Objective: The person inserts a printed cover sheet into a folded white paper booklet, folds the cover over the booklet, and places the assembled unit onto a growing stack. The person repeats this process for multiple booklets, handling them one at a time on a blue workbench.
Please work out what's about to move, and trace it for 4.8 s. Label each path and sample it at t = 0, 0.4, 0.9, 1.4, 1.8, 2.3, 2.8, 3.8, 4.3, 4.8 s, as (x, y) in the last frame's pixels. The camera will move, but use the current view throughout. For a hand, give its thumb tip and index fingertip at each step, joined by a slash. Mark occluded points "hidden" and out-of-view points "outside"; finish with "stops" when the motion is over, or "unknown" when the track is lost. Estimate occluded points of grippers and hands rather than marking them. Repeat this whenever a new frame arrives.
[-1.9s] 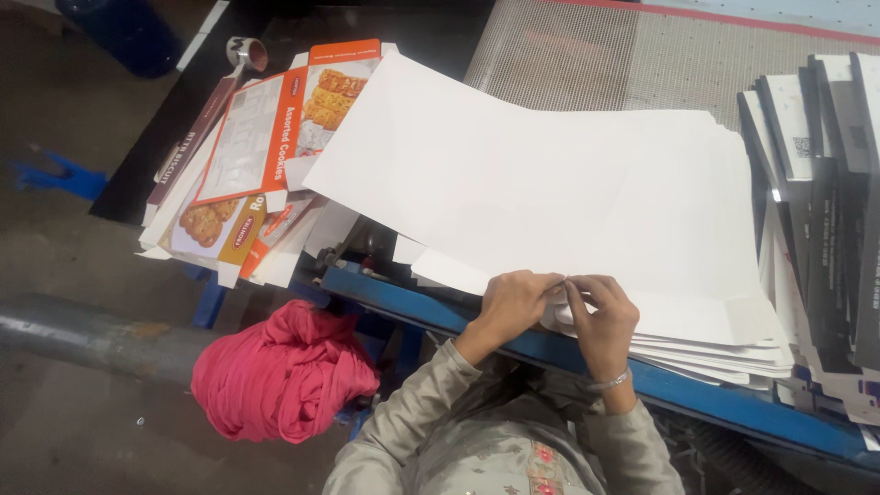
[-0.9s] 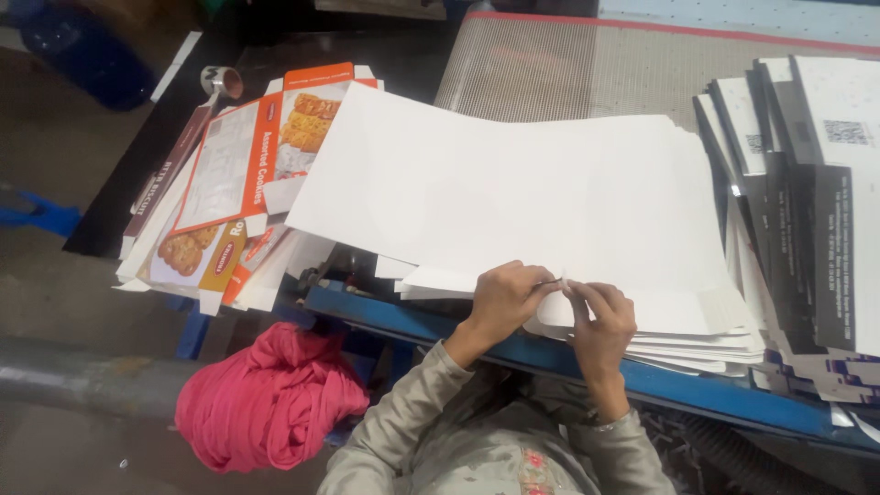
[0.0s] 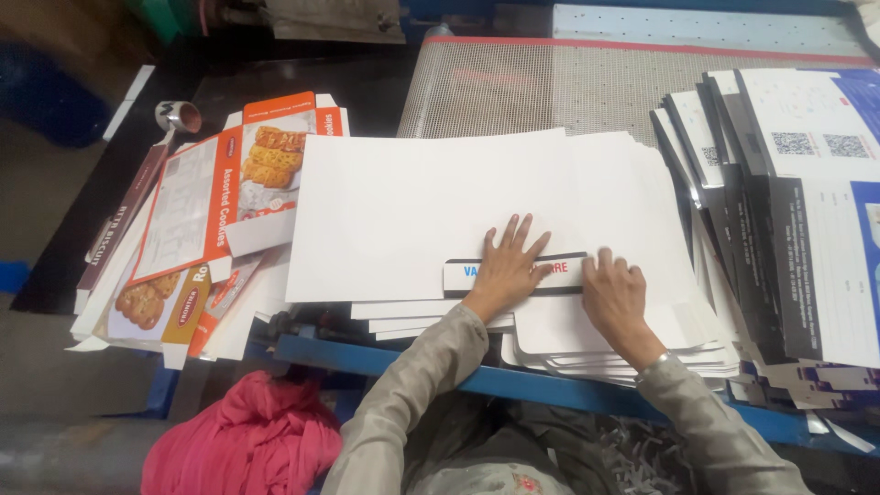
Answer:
white folder with blue printed cover: (440, 216) (443, 166) (514, 176) (537, 253) (470, 435) hidden hidden outside outside (859, 235)
left hand: (553, 269)/(548, 234) (541, 272)/(541, 247) (542, 272)/(544, 246) (551, 289)/(540, 249) (540, 315)/(538, 305) (552, 341)/(541, 334) (513, 338)/(503, 330) (694, 187)/(704, 158) (497, 319)/(505, 323) (484, 325)/(486, 327)
right hand: (589, 279)/(588, 269) (533, 230)/(538, 207) (532, 215)/(537, 200) (557, 327)/(564, 278) (561, 328)/(564, 309) (551, 327)/(555, 326) (540, 325)/(539, 325) (853, 336)/(873, 302) (834, 352)/(851, 291) (714, 173)/(743, 127)

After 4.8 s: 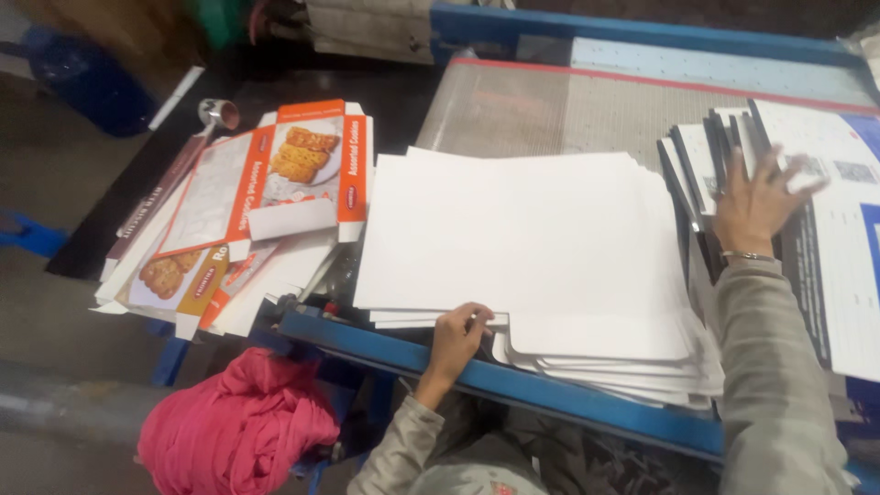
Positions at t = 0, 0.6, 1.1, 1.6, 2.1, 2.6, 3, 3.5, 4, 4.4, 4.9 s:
white folder with blue printed cover: (833, 220) (796, 247) stops
white folder with blue printed cover: (520, 241) (520, 241) (510, 235) (458, 216) (449, 212) (445, 209) (441, 213) (444, 209) (436, 215) (441, 228) (468, 208)
left hand: (488, 312)/(490, 315) (502, 318)/(496, 303) (519, 347)/(515, 323) (517, 294)/(512, 275) (562, 299)/(557, 291) (562, 294)/(564, 285) (560, 294)/(560, 281) (555, 300)/(558, 290) (554, 298)/(553, 294) (562, 309)/(559, 303) (525, 267)/(506, 228)
right hand: (717, 189)/(746, 147) (644, 281)/(664, 251) (605, 357)/(612, 331) (585, 287)/(580, 275) (574, 290)/(573, 285) (591, 287)/(589, 278) (569, 287)/(570, 279) (561, 291)/(566, 289) (788, 430)/(786, 424) (579, 312)/(585, 298) (604, 288)/(609, 283)

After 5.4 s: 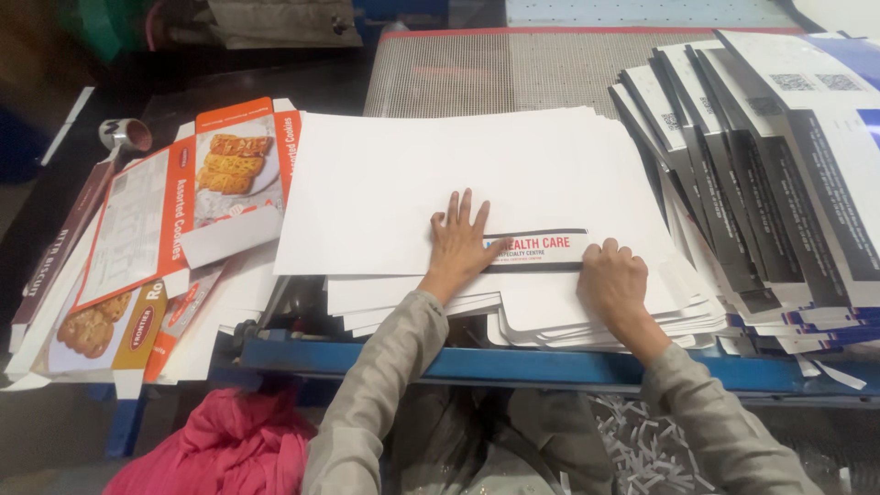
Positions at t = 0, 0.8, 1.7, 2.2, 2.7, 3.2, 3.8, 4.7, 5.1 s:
white folder with blue printed cover: (433, 195) (430, 187) (439, 192) (451, 206) (438, 216) (500, 93) outside (842, 169) (797, 155)
stack of folded blue, black and white folders: (749, 193) (749, 193) (749, 193) (749, 193) (749, 193) (749, 193) (749, 193) (772, 179) (776, 177)
left hand: (508, 239)/(484, 202) (509, 244)/(489, 204) (532, 241)/(520, 208) (542, 286)/(537, 280) (527, 279)/(530, 275) (392, 85)/(398, 83) (762, 82)/(707, 95) (682, 91)/(653, 112) (728, 136)/(637, 126)
right hand: (595, 265)/(596, 259) (525, 211)/(539, 173) (545, 276)/(556, 237) (572, 298)/(569, 284) (601, 279)/(591, 272) (562, 304)/(591, 260) outside (822, 105)/outside (823, 106)/outside

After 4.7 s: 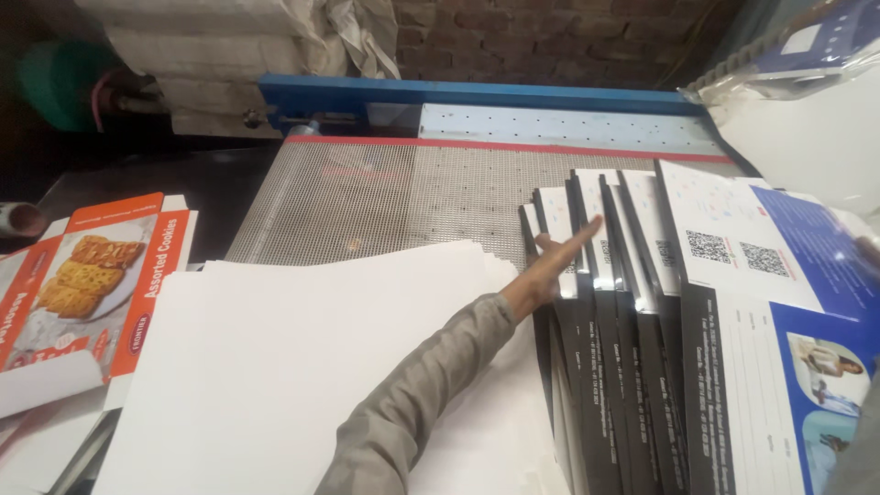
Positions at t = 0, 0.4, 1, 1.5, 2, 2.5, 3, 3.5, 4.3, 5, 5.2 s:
white folder with blue printed cover: (784, 323) (728, 312) (737, 319) (732, 310) (729, 312) (733, 338) (762, 323) (770, 340) (753, 329) stops
white folder with blue printed cover: (323, 371) (323, 371) (323, 371) (323, 371) (323, 371) (323, 371) (323, 371) (323, 371) (323, 371) (352, 413) (296, 382)
stack of folded blue, black and white folders: (701, 337) (707, 332) (716, 338) (712, 331) (705, 332) (710, 358) (734, 351) (740, 359) (726, 353) stops
left hand: (596, 228)/(580, 231) (652, 279)/(562, 245) (649, 276)/(559, 266) (658, 317)/(568, 300) (652, 297)/(571, 287) (638, 300)/(570, 290) (672, 368)/(598, 319) (681, 411)/(614, 333) outside/(322, 442) outside/(360, 493) (287, 463)/(297, 459)
right hand: (761, 241)/(826, 216) (765, 239)/(844, 243) (779, 228)/(850, 256) (806, 222)/(857, 238) (793, 232)/(831, 246) (757, 275)/(800, 255) (788, 277)/(836, 247) (772, 331)/(808, 293) (640, 385)/(667, 320) outside/(476, 485) outside/(454, 485)

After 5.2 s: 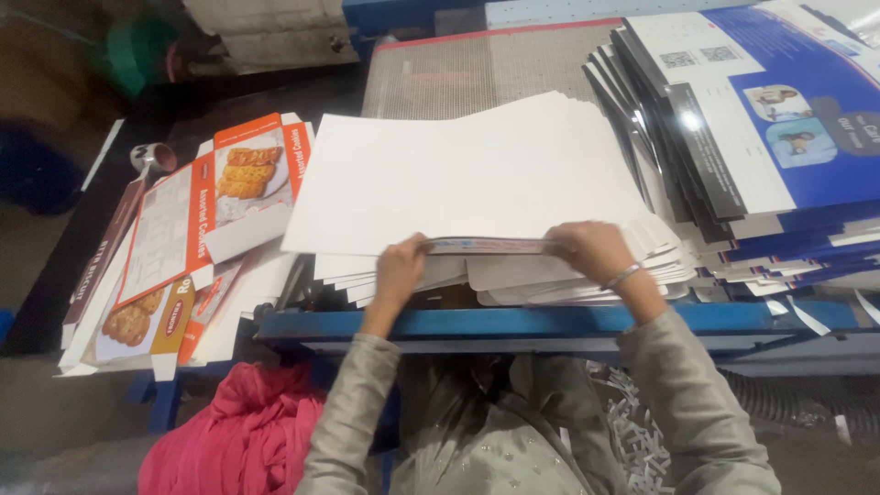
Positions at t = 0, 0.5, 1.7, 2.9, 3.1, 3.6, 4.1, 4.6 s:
white folder with blue printed cover: (433, 183) (418, 184) (411, 180) (429, 180) (436, 180) (428, 178) (426, 179) (419, 198)
left hand: (430, 248)/(435, 245) (547, 239)/(550, 223) (552, 232)/(543, 232) (567, 224)/(558, 221) (522, 227)/(508, 206) (514, 227)/(503, 191) (515, 229)/(503, 192) (504, 224)/(494, 192)
right hand: (546, 250)/(549, 245) (559, 231)/(552, 217) (553, 223)/(555, 217) (574, 231)/(578, 226) (579, 232)/(585, 232) (536, 227)/(534, 199) (516, 202)/(532, 159) (512, 204)/(521, 173)

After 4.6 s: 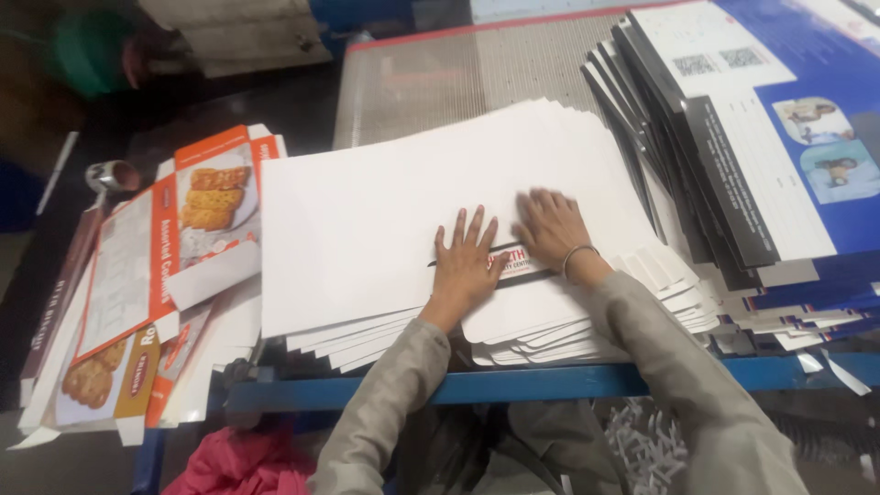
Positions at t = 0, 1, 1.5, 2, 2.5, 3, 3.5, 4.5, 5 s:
white folder with blue printed cover: (410, 231) (416, 225) (445, 219) (603, 166) (850, 116) (803, 132) (778, 146) stops
white folder with blue printed cover: (584, 179) (584, 179) (584, 179) (584, 179) (584, 179) (584, 179) (453, 209) (391, 213) (391, 212)
left hand: (506, 256)/(493, 218) (563, 276)/(543, 276) (457, 262)/(458, 244) (393, 52)/(409, 42) (608, 212)/(598, 206) (541, 248)/(526, 236) (562, 323)/(541, 255) (546, 279)/(536, 276) (548, 277)/(540, 272)
right hand: (513, 231)/(523, 195) (550, 276)/(554, 268) (587, 252)/(582, 246) (599, 294)/(592, 283) (848, 220)/(816, 192) (839, 242)/(807, 197) (628, 312)/(614, 269) (555, 272)/(553, 262) (568, 262)/(558, 259)

